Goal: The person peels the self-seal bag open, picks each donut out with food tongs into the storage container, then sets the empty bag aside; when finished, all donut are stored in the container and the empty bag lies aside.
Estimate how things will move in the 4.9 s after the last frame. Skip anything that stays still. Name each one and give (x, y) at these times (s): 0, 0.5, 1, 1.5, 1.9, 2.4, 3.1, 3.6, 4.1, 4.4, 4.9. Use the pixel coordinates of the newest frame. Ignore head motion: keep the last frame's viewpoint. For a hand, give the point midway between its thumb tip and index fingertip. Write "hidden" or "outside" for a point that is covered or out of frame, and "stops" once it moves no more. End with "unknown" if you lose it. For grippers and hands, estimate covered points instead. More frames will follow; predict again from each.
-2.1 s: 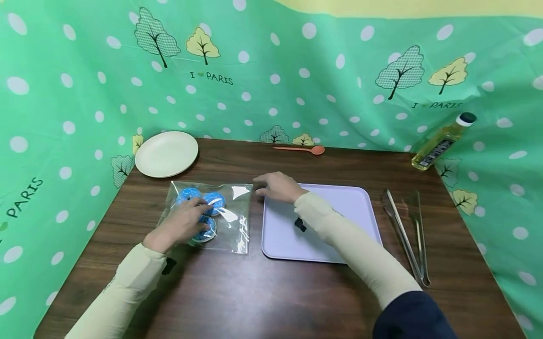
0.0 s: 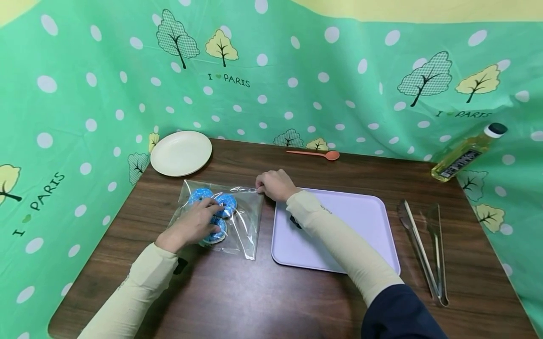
right hand: (265, 191) (266, 188) (264, 191) (267, 192) (269, 194) (269, 195) (261, 215) (259, 240) (255, 249) (258, 250) (257, 253)

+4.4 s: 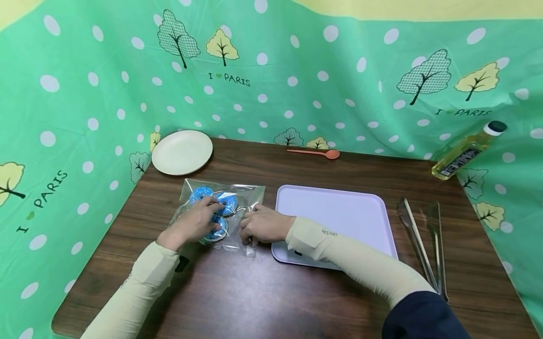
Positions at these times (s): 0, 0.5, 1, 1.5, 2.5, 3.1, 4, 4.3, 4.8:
right hand: (259, 248) (257, 251) (257, 253) (253, 252) (256, 246) (274, 239) (263, 226) (274, 223) (269, 216)

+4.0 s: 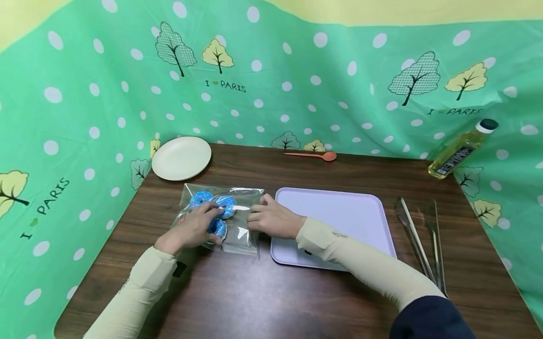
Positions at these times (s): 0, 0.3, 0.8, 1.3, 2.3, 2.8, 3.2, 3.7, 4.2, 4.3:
left hand: (230, 225) (230, 225) (231, 224) (231, 220) (231, 220) (232, 220) (231, 220) (231, 218) (236, 212) (235, 211)
right hand: (261, 228) (271, 225) (267, 218) (266, 210) (264, 199) (274, 197) (269, 193) (295, 192) (351, 218) (365, 224)

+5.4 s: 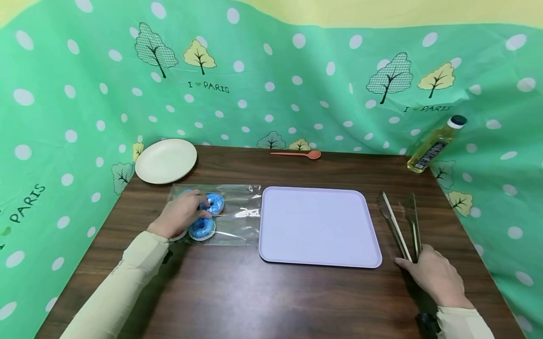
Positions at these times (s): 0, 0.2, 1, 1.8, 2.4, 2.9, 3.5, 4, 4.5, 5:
metal food tongs: (407, 235) (408, 235) (368, 216) (286, 214) (260, 211) (248, 206) (245, 205) (243, 205) (248, 205) (270, 207)
blue-iced donut with brown base: (215, 203) (215, 203) (215, 203) (215, 203) (215, 203) (215, 203) (211, 204) (211, 204) (213, 201) (231, 202)
left hand: (216, 213) (216, 211) (212, 207) (206, 204) (207, 206) (207, 205) (209, 206) stops
right hand: (418, 259) (423, 255) (392, 229) (321, 221) (293, 215) (279, 208) (271, 207) (269, 208) (274, 209) (295, 213)

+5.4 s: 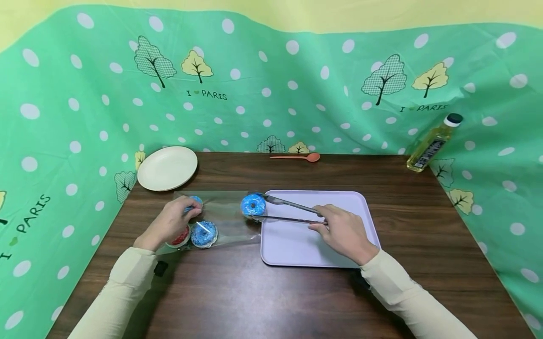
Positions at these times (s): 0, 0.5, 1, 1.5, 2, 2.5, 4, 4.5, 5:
metal food tongs: (290, 212) (319, 211) (335, 211) (337, 212) (336, 209) (320, 211) (254, 225) (246, 225) (236, 225)
blue-iced donut with brown base: (253, 205) (284, 201) (302, 200) stops
right hand: (319, 219) (349, 221) (367, 223) (368, 224) (366, 221) (348, 220) (280, 226) (271, 224) (264, 219)

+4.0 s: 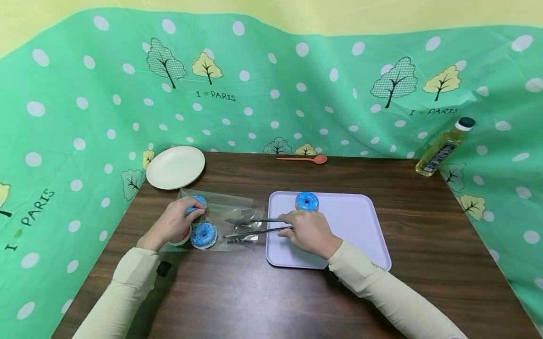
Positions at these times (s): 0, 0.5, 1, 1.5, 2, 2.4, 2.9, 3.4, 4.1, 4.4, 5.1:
metal food tongs: (260, 226) (253, 226) (243, 226) (248, 217) (256, 216) (281, 213) (301, 211) (320, 211) (356, 211) (367, 211) (378, 221)
blue-iced donut with white base: (204, 235) (204, 235) (204, 235) (214, 223) (223, 220) (244, 212) (264, 206) (283, 201) (315, 198) (327, 196) (340, 204)
right hand: (286, 228) (277, 225) (271, 220) (276, 216) (283, 217) (307, 216) (332, 217) (353, 219) (388, 225) (400, 228) (412, 236)

